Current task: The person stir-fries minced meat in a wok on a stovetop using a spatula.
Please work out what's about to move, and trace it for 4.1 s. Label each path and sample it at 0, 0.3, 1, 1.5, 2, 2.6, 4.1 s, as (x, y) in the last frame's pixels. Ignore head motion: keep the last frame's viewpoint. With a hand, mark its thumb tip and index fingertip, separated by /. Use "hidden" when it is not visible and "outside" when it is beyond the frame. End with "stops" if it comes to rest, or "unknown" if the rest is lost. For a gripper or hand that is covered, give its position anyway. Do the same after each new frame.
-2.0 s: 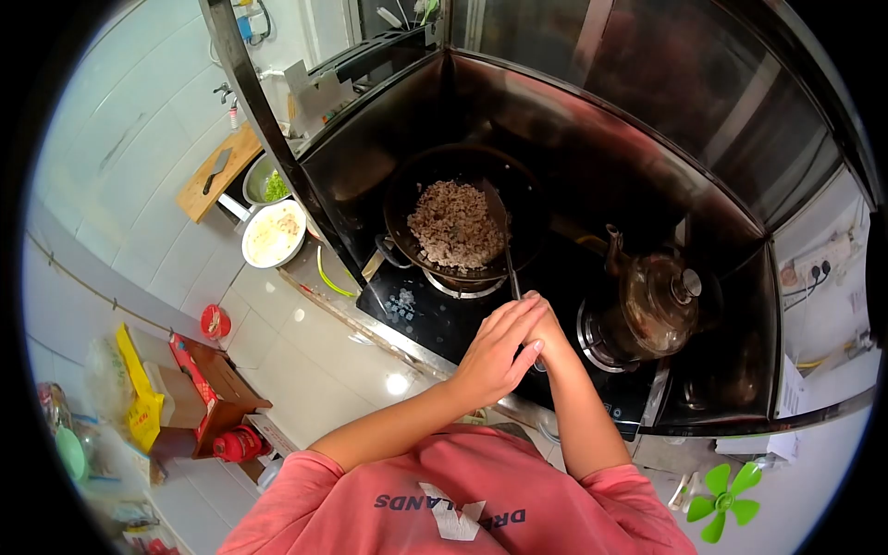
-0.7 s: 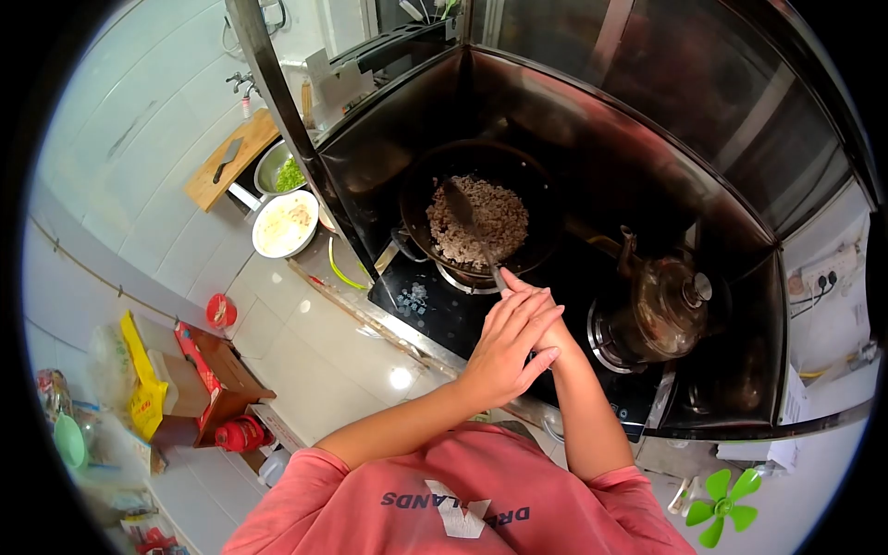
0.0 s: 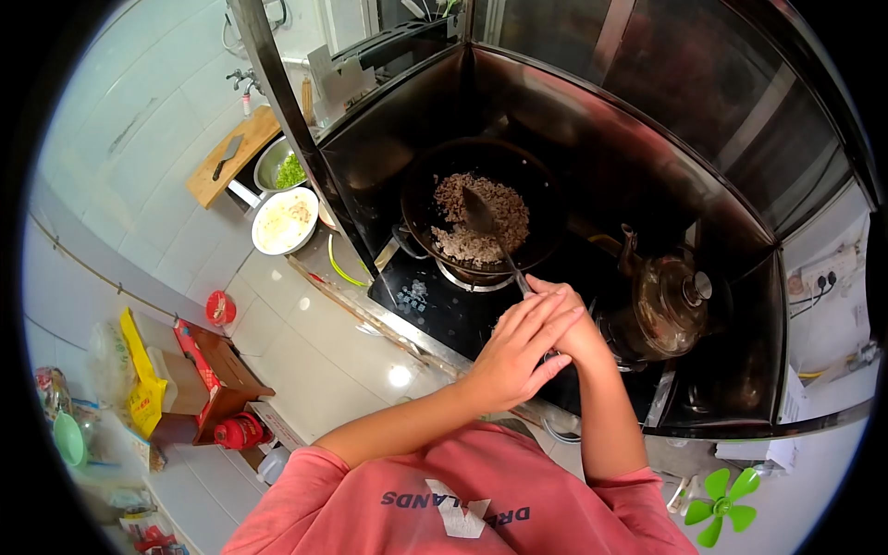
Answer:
left hand: (565, 361)/(576, 310) (567, 363)/(580, 311) (572, 369)/(587, 316) (567, 358)/(567, 299) (571, 354)/(571, 297) (566, 345)/(557, 281) (562, 354)/(555, 291)
right hand: (525, 301)/(529, 281) (544, 304)/(545, 275) (540, 312)/(544, 302) (519, 309)/(535, 299) (526, 302)/(540, 289) (535, 289)/(542, 284) (523, 303)/(516, 271)

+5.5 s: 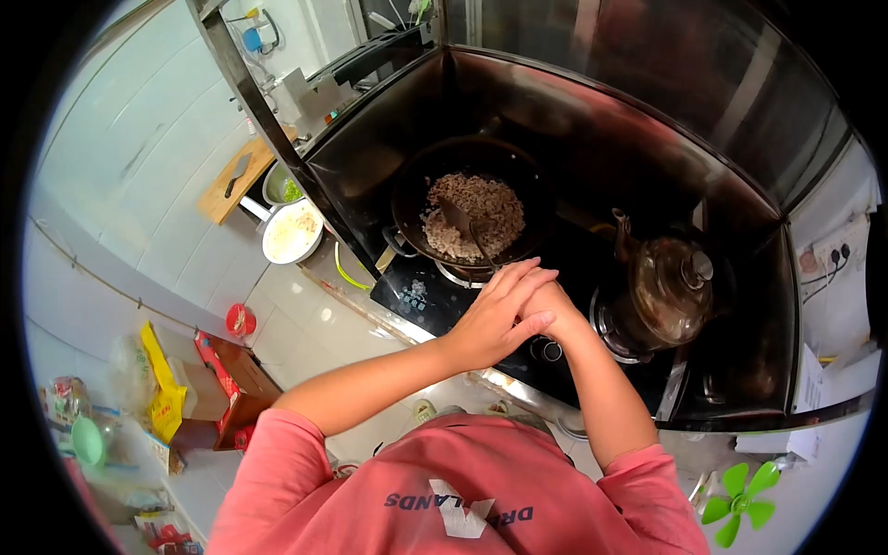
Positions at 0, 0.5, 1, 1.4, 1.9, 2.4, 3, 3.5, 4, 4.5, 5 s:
metal spatula: (477, 244) (505, 234) (493, 236) (483, 237) (526, 210) (511, 210) (522, 239) (503, 209) (509, 235) (506, 182) (518, 216)
minced meat: (475, 216) (483, 218) (474, 217) (460, 217) (456, 219) (462, 218) (451, 221) (443, 223) (446, 207) (457, 210) (462, 220)
left hand: (549, 319)/(552, 271) (579, 321)/(565, 259) (547, 295)/(523, 244) (525, 311)/(498, 252) (531, 323)/(507, 262) (579, 299)/(544, 242) (574, 302)/(545, 239) (557, 299)/(530, 238) unknown
right hand: (497, 297)/(501, 292) (549, 282)/(547, 275) (529, 268)/(523, 259) (534, 269)/(531, 261) (554, 237)/(566, 248) (525, 218)/(539, 230) (556, 249)/(572, 256) (553, 226)/(557, 218) (515, 238)/(525, 250) (540, 205)/(532, 196) (588, 241)/(570, 231)

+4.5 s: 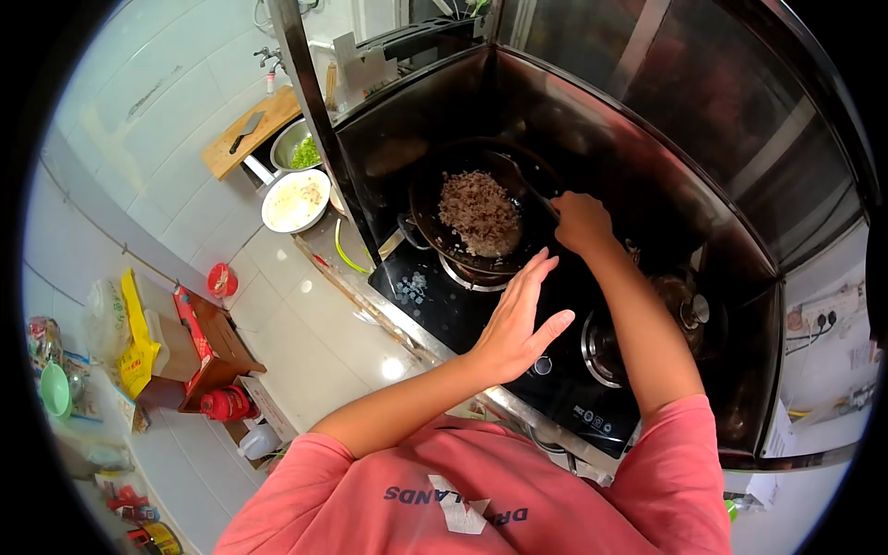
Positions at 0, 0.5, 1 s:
metal spatula: (534, 194) (546, 232) (532, 264)
right hand: (563, 224)/(556, 213) (609, 270)/(593, 257) (596, 296)/(579, 281)

